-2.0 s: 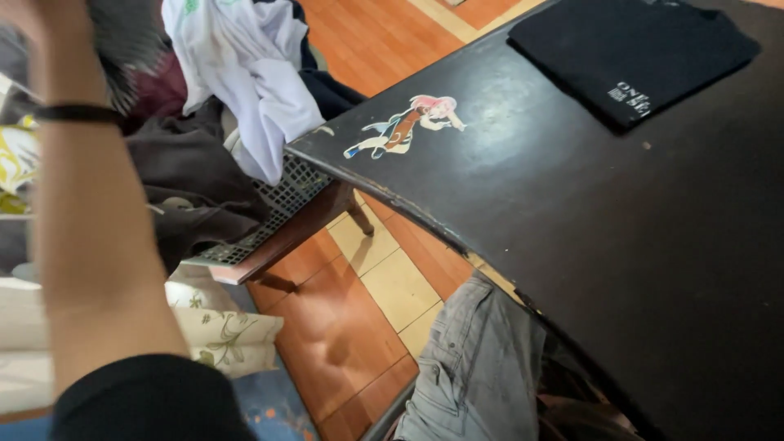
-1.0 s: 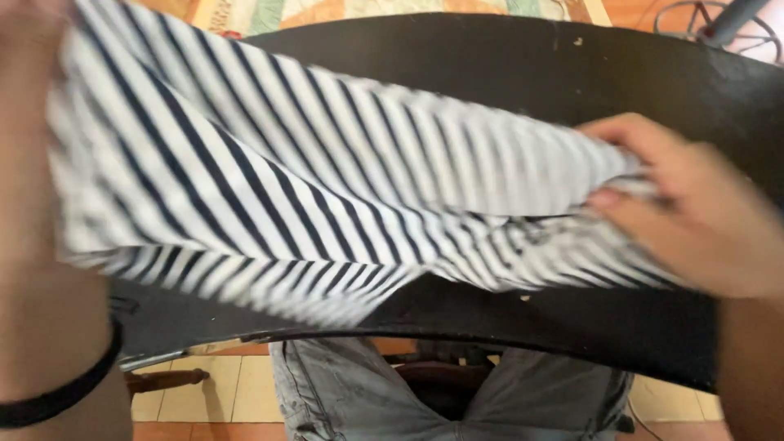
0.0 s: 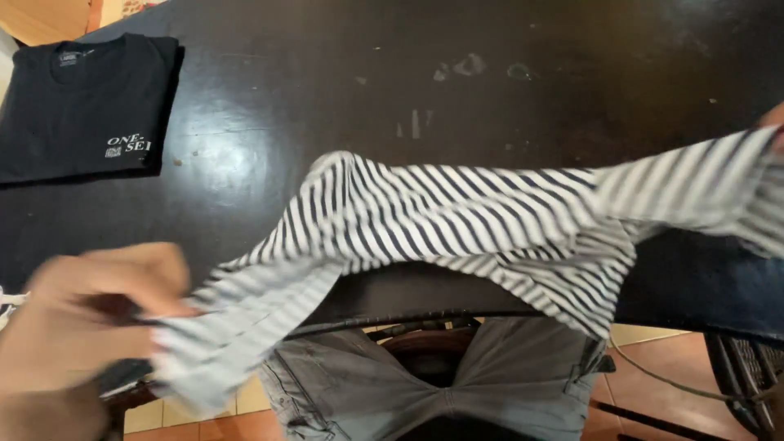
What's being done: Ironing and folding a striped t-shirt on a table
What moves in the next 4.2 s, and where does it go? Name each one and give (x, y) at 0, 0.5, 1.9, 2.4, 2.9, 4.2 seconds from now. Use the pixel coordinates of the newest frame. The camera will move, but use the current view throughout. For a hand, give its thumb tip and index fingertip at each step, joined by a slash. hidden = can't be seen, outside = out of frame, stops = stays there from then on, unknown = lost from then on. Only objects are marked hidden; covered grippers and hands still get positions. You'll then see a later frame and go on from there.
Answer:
black-and-white striped t-shirt: (453, 220) (408, 191) (436, 211) (423, 14) (438, 83) (415, 156)
left hand: (174, 344)/(198, 311) (126, 184)/(132, 140) (164, 206)/(180, 159) unknown

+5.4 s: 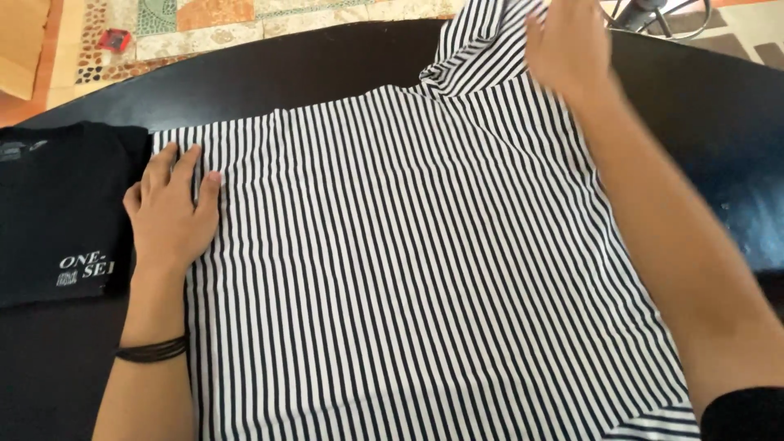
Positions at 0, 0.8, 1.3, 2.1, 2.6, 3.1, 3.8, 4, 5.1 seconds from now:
black-and-white striped t-shirt: (410, 269) (473, 265) (465, 254) (467, 253) (469, 249) (464, 239) (492, 243) (478, 236) (498, 258)
left hand: (208, 174)/(195, 148) (330, 136)/(308, 105) (328, 138)/(310, 105) (327, 138)/(308, 104) (326, 139)/(307, 105) (325, 121)/(304, 89) (354, 272)/(325, 218) (340, 388)/(301, 328) (329, 406)/(290, 349)

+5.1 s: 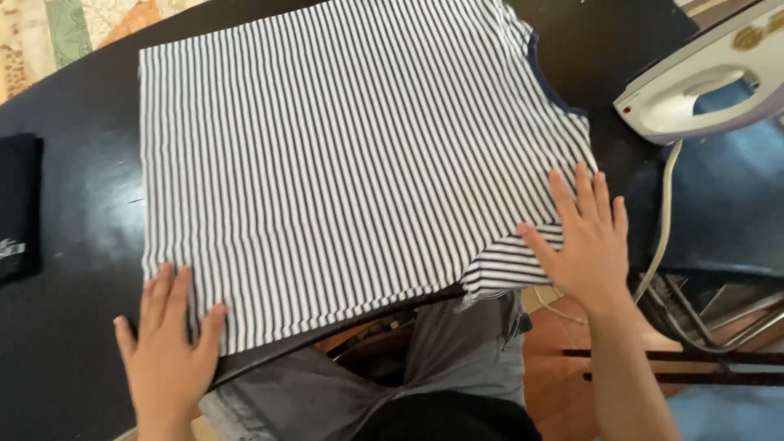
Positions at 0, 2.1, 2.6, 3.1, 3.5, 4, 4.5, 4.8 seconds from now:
white iron with lilac handle: (710, 83) (710, 83) (521, 144) (530, 178) (504, 195) (441, 124) (433, 79) (380, 110)
left hand: (219, 303)/(183, 270) (186, 60)/(170, 37) (181, 64)/(165, 35) (183, 71)/(165, 40) (177, 69)/(158, 41) (165, 77)/(135, 61) (220, 243)/(172, 198) (222, 244)/(170, 199)

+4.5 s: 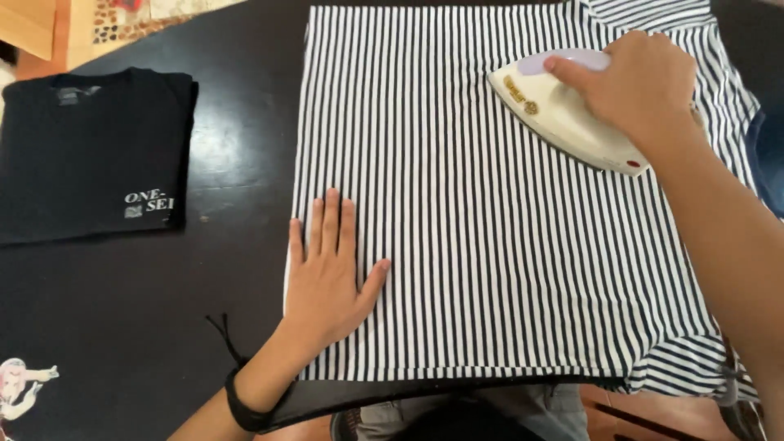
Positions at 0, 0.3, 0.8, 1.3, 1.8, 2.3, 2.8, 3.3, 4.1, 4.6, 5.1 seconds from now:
white iron with lilac handle: (578, 108) (505, 128) (482, 69) (443, 51) (406, 34) (386, 55) (413, 117) (414, 244) (474, 311) (695, 317) (767, 347)
left hand: (384, 261)/(347, 201) (384, 262)/(343, 200) (387, 261)/(339, 198) (388, 260)/(340, 197) (389, 263)/(337, 198) (328, 241)/(299, 187) (286, 211)/(287, 177) (299, 212)/(294, 177) (283, 225)/(283, 186) (281, 218)/(273, 183) (263, 221)/(262, 184)
right hand: (547, 57)/(614, 94) (462, 96)/(530, 112) (432, 25)/(497, 49) unknown

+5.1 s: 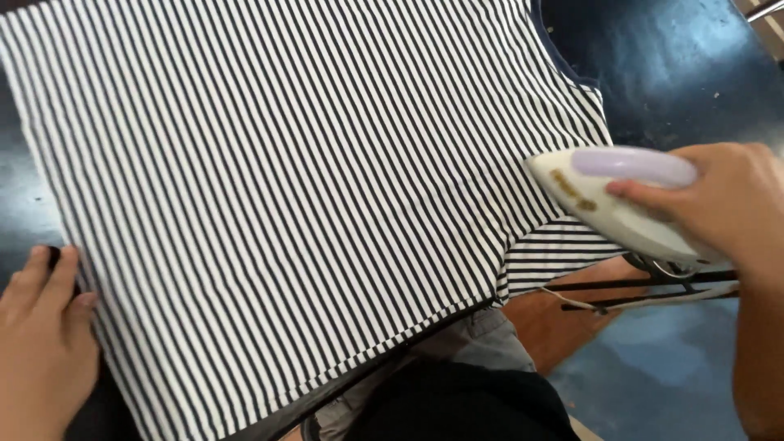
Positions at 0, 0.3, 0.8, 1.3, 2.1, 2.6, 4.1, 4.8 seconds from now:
white iron with lilac handle: (631, 202) (558, 197) (591, 232) (533, 48) outside outside outside (521, 4)
left hand: (84, 293)/(61, 251) (188, 270)/(117, 228) (171, 274)/(97, 238) (170, 273)/(97, 236) (134, 177)/(76, 151) (93, 41)/(47, 19) (73, 48)/(11, 22) (75, 52)/(13, 28)
right hand: (607, 183)/(650, 192) (553, 196)/(594, 186) (581, 242)/(640, 234) outside/(561, 5) outside outside outside outside

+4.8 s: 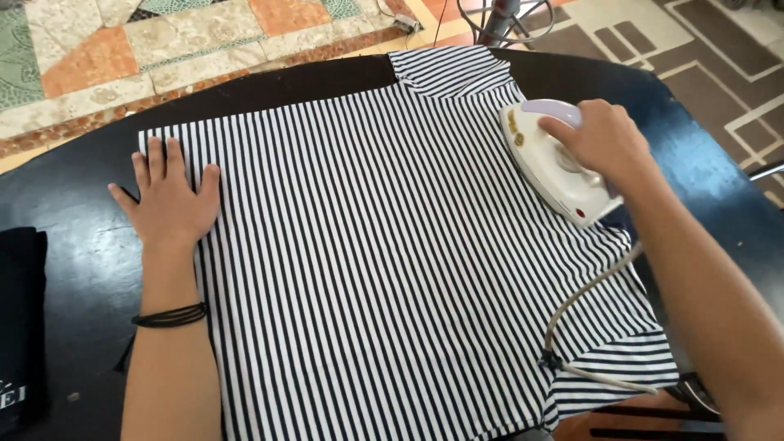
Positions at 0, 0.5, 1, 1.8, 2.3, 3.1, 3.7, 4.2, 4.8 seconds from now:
white iron with lilac handle: (561, 159) (590, 199) (553, 145) (521, 111) (468, 90) (456, 85) (473, 62) (509, 104) (566, 169)
left hand: (211, 163)/(169, 140) (296, 197)/(269, 154) (537, 426)/(580, 379) (226, 231)/(175, 196) (208, 237)/(171, 200) (192, 239)/(174, 198) (191, 237)/(173, 195) (190, 234)/(173, 196) (194, 243)/(174, 204)
right hand: (541, 119)/(579, 135) (568, 151)/(607, 172) (528, 100)/(567, 115) (498, 71)/(534, 84) (446, 47)/(484, 53) (429, 57)/(468, 59) (450, 18)/(490, 21) unknown

